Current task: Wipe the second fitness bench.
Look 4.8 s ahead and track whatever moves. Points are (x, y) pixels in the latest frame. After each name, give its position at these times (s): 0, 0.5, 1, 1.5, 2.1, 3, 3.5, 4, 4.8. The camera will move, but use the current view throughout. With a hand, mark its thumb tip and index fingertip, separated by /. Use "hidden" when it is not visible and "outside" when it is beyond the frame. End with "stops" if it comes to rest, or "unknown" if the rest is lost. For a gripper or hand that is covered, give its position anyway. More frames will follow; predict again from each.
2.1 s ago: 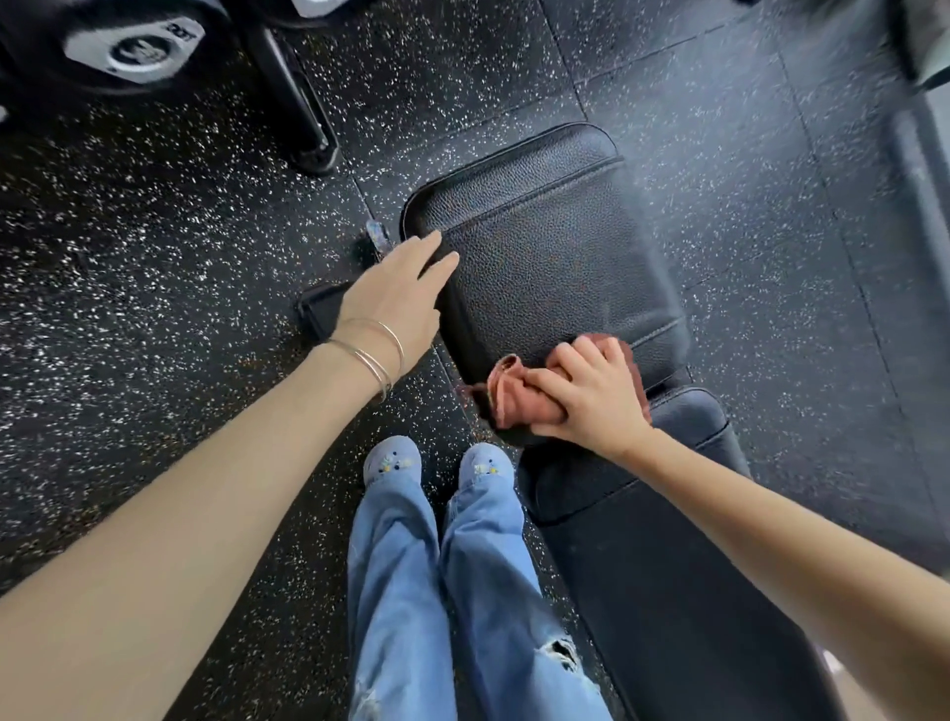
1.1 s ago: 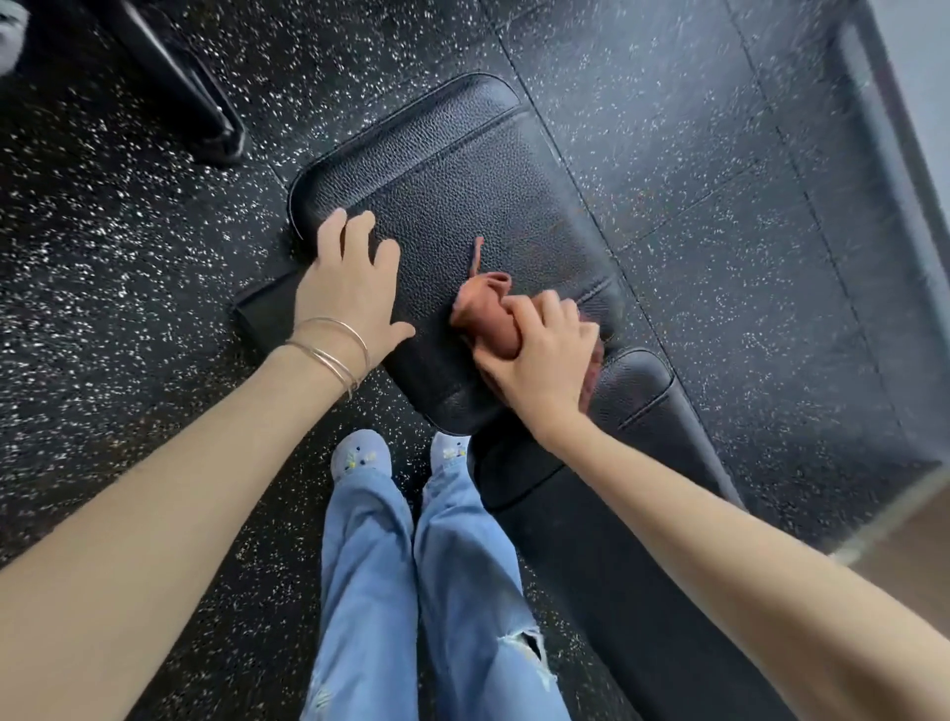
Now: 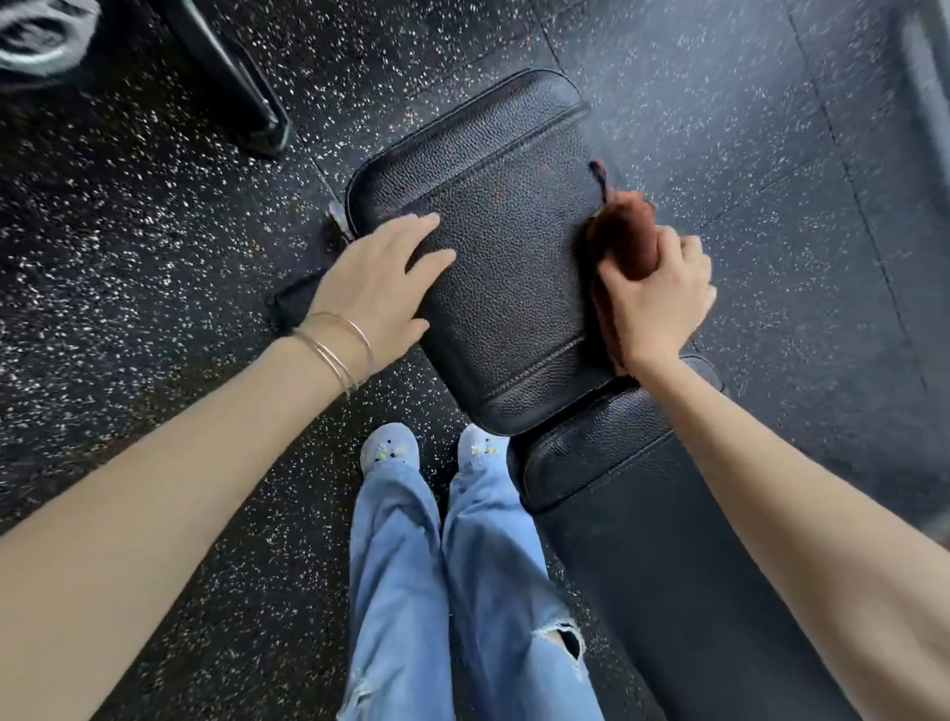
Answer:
reddish-brown towel: (626, 268) (566, 433) (517, 430) (567, 489) (588, 529) (524, 144) (525, 159) (563, 221) (516, 394)
left hand: (425, 315)/(447, 239) (456, 368)/(493, 309) (444, 371)/(484, 316) (463, 374)/(497, 322) (504, 442)/(543, 411) (380, 312)/(403, 260) (332, 282)/(339, 235) (360, 300)/(359, 248) (355, 415)/(355, 314)
right hand: (604, 256)/(640, 241) (528, 440)/(556, 414) (475, 442)/(506, 406) (517, 494)/(533, 463) (548, 527)/(563, 505) (484, 124)/(532, 95) (489, 143)/(528, 118) (528, 211)/(565, 203) (463, 425)/(481, 367)

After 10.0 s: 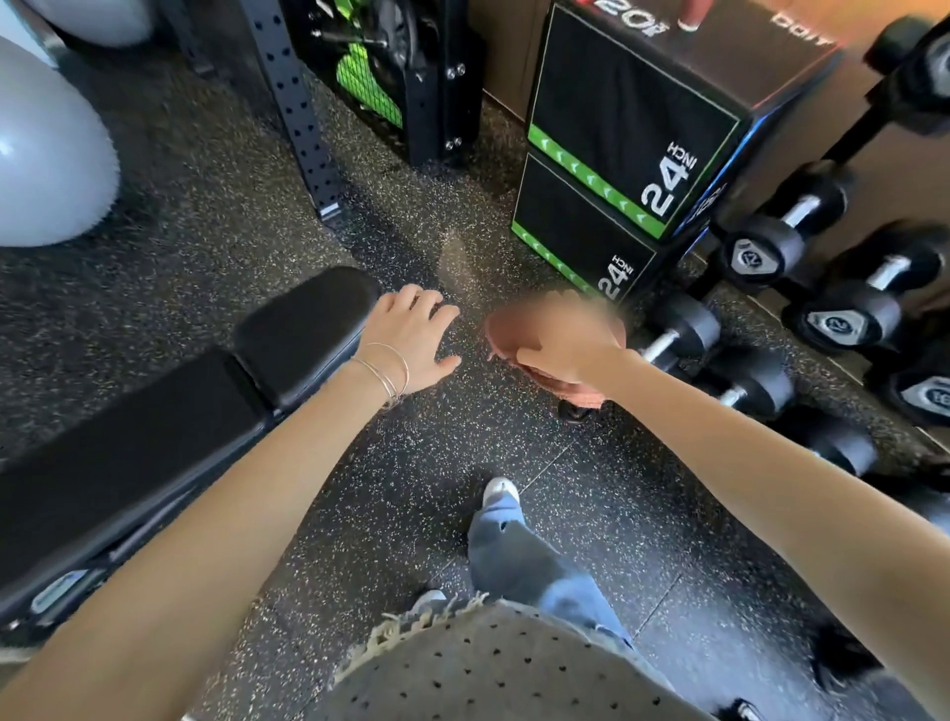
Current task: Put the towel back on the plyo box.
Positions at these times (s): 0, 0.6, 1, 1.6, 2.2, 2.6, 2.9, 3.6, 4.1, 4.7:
reddish-brown towel: (551, 342) (626, 210) (622, 146) (663, 114) (709, 83) (730, 54) (729, 57) (729, 69) (752, 46) (749, 55)
left hand: (459, 353)/(454, 301) (549, 208)/(546, 169) (553, 136)/(555, 107) (610, 92)/(619, 70) (664, 66)/(671, 50) (685, 43)/(692, 29) (693, 31)/(705, 18) (718, 43)/(728, 39) (734, 29)/(752, 15) (733, 54)/(738, 44)
right hand: (516, 348)/(526, 314) (597, 212)/(606, 189) (593, 142)/(607, 128) (642, 105)/(654, 96) (690, 76)/(701, 71) (714, 45)/(729, 39) (748, 50)/(751, 38) (750, 62)/(756, 66) (781, 47)/(793, 44) (736, 59)/(750, 49)

